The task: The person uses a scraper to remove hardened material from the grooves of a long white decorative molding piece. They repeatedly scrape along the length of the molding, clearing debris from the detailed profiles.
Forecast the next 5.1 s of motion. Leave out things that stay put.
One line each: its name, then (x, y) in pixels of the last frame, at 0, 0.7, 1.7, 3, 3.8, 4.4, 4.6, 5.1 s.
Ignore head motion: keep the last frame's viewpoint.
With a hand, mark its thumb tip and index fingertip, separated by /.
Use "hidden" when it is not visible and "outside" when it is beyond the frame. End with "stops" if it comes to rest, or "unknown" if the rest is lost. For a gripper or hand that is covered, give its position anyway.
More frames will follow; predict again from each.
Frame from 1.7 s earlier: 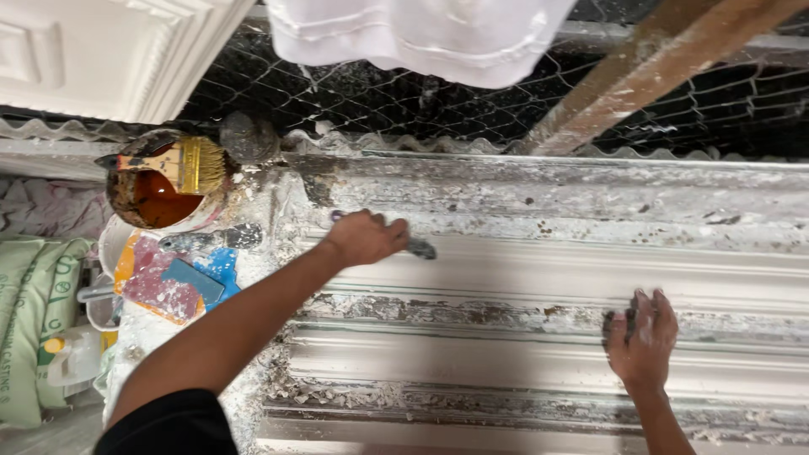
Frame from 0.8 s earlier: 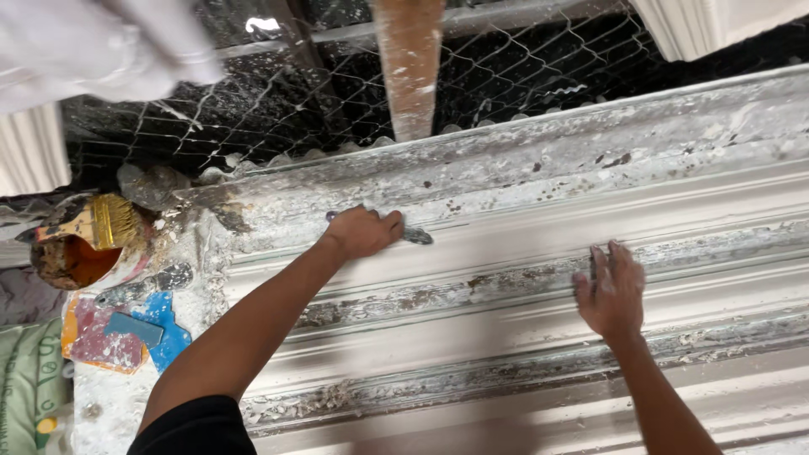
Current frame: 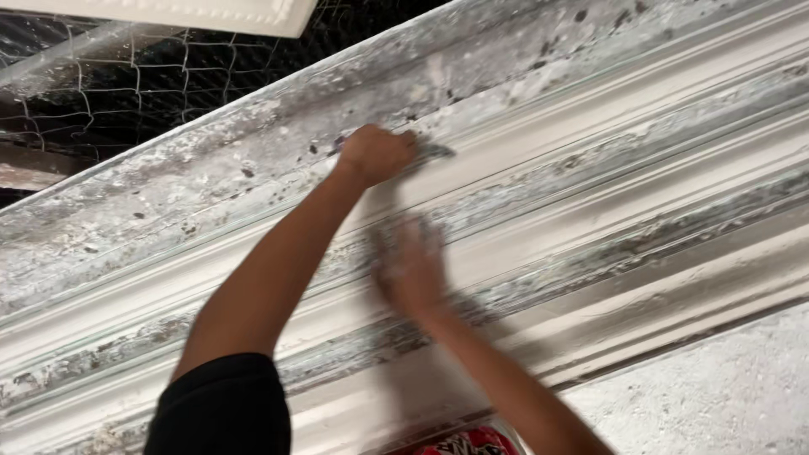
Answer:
metal scraper with purple handle: (407, 149) (600, 67) (751, 8) outside (702, 263) outside outside outside
left hand: (402, 152)/(405, 149) (594, 78)/(589, 79) (747, 21)/(742, 13) outside (734, 267)/(690, 262) outside outside outside
right hand: (381, 260)/(387, 224) (554, 188)/(575, 151) outside outside outside (598, 363)/(584, 362) (566, 423)/(559, 422) outside

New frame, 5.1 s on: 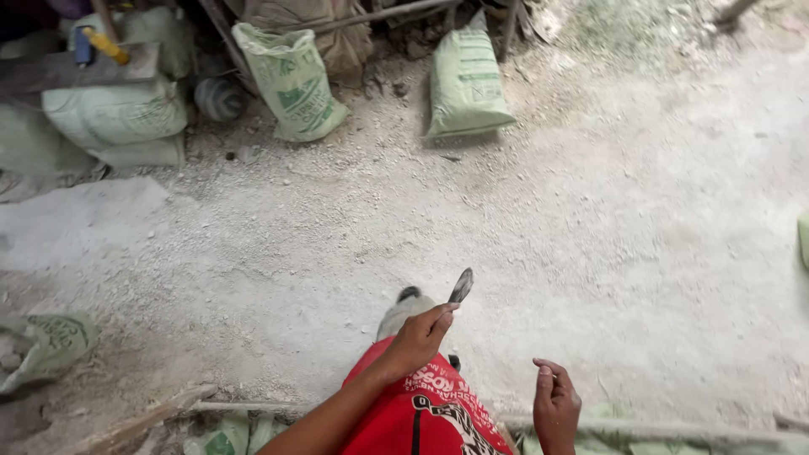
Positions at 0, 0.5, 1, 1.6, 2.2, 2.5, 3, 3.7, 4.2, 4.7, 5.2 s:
metal scraper with purple handle: (450, 305) (564, 279) outside outside outside outside outside outside outside outside outside
left hand: (449, 318)/(455, 308) (541, 296)/(556, 276) outside outside outside outside outside outside outside outside outside
right hand: (545, 369)/(537, 362) (606, 391)/(601, 381) outside outside outside outside outside outside outside outside outside

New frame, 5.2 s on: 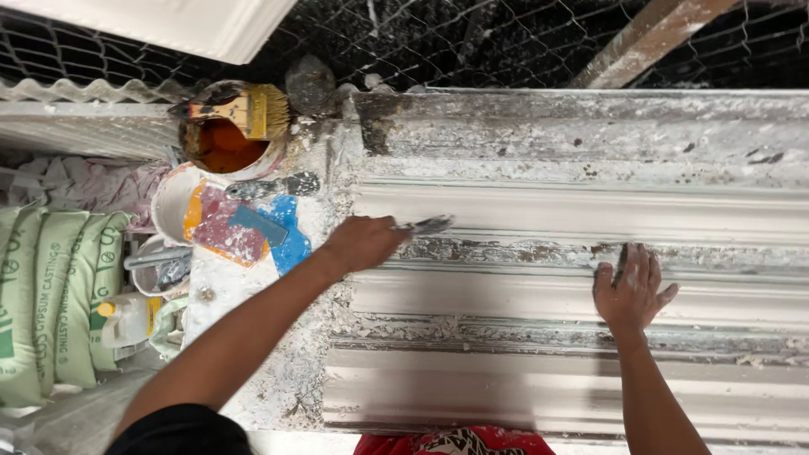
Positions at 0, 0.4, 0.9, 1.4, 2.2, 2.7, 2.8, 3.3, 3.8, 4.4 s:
metal scraper with purple handle: (410, 227) (436, 234) (472, 235) (501, 235) (577, 233) (576, 234) (578, 235) (653, 243) (697, 243) (754, 239)
left hand: (388, 246)/(401, 239) (415, 250)/(431, 241) (453, 250)/(471, 240) (480, 251)/(494, 243) (557, 253)/(570, 244) (570, 255)/(573, 238) (572, 254)/(573, 240) (655, 258)/(646, 245) (690, 259)/(684, 253) (741, 259)/(741, 249)
right hand: (604, 262)/(632, 240) (606, 265)/(631, 245) (604, 264)/(626, 246) (601, 267)/(622, 250) (590, 269)/(613, 249) (785, 258)/(808, 245) (784, 258)/(805, 244) (772, 263)/(786, 248) (773, 262)/(792, 246) (795, 266)/outside

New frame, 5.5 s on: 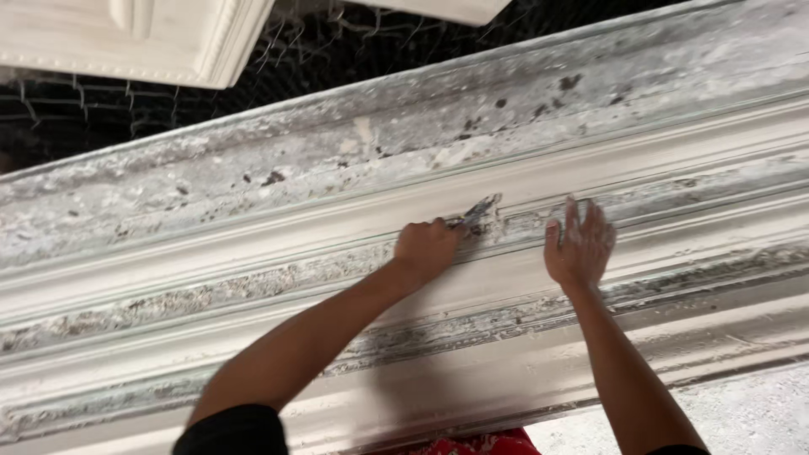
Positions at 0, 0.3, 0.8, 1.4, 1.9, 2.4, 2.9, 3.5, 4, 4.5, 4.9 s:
metal scraper with purple handle: (460, 221) (436, 223) (511, 205) (562, 197) (607, 190) (672, 168) (736, 160) outside outside outside outside
left hand: (446, 244)/(458, 227) (423, 245)/(434, 230) (501, 223)/(504, 211) (560, 217)/(563, 202) (600, 208)/(606, 197) (676, 182)/(677, 174) (732, 178)/(731, 168) outside outside outside outside
right hand: (552, 220)/(574, 196) (551, 220)/(577, 199) (679, 209)/(697, 185) (738, 170)/(752, 152) (740, 170)/(761, 155) outside outside outside outside outside outside

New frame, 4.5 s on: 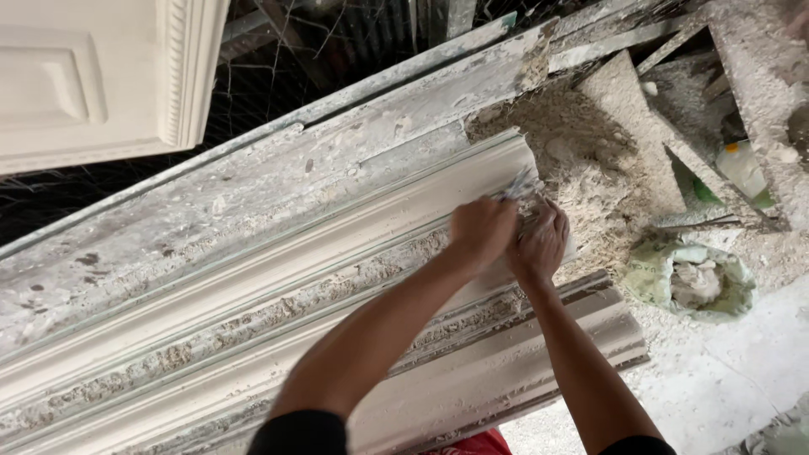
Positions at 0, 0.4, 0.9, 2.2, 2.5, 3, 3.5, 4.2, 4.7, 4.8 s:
metal scraper with purple handle: (503, 200) (473, 122) (487, 123) outside outside outside outside outside outside outside
left hand: (512, 220)/(502, 222) (472, 133)/(486, 117) (482, 144)/(488, 130) outside outside outside outside outside outside outside
right hand: (517, 210)/(540, 202) (523, 211)/(530, 205) (524, 216)/(534, 204) (273, 434)/(267, 414) outside outside outside outside outside outside

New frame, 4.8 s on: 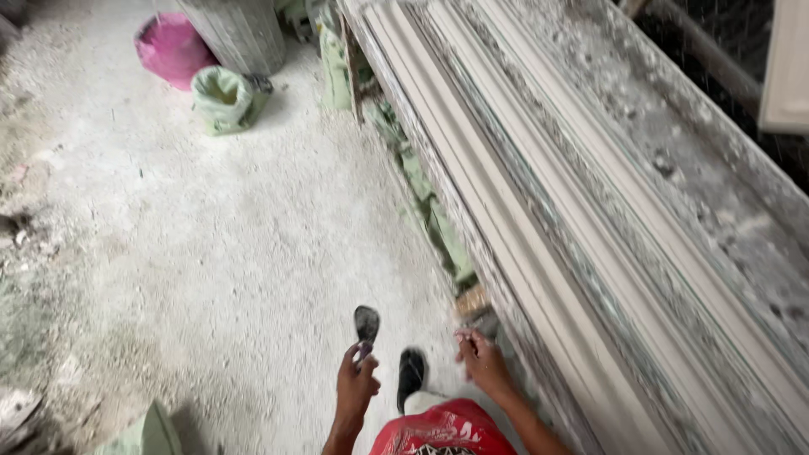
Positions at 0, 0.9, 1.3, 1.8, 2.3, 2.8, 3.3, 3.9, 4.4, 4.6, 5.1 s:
metal scraper with purple handle: (364, 344) (368, 128) (435, 127) (503, 94) (558, 104) (520, 45) (519, 68) (568, 126) (568, 131) (619, 186) (662, 204)
left hand: (375, 351)/(367, 338) (370, 125)/(370, 133) (438, 135)/(439, 137) (483, 71)/(489, 58) (545, 90)/(547, 91) (507, 40)/(512, 26) (507, 66)/(513, 66) (566, 125)/(567, 130) (566, 129)/(569, 137) (622, 190)/(621, 194) (662, 220)/(663, 220)
right hand: (456, 334)/(450, 331) (433, 192)/(430, 202) (424, 143)/(447, 123) (500, 103)/(510, 95) (561, 106)/(565, 105) (519, 45)/(526, 46) (544, 158)/(555, 157) (578, 229)/(598, 241) (589, 246)/(608, 257) (589, 248)/(608, 259) (575, 224)/(594, 241)

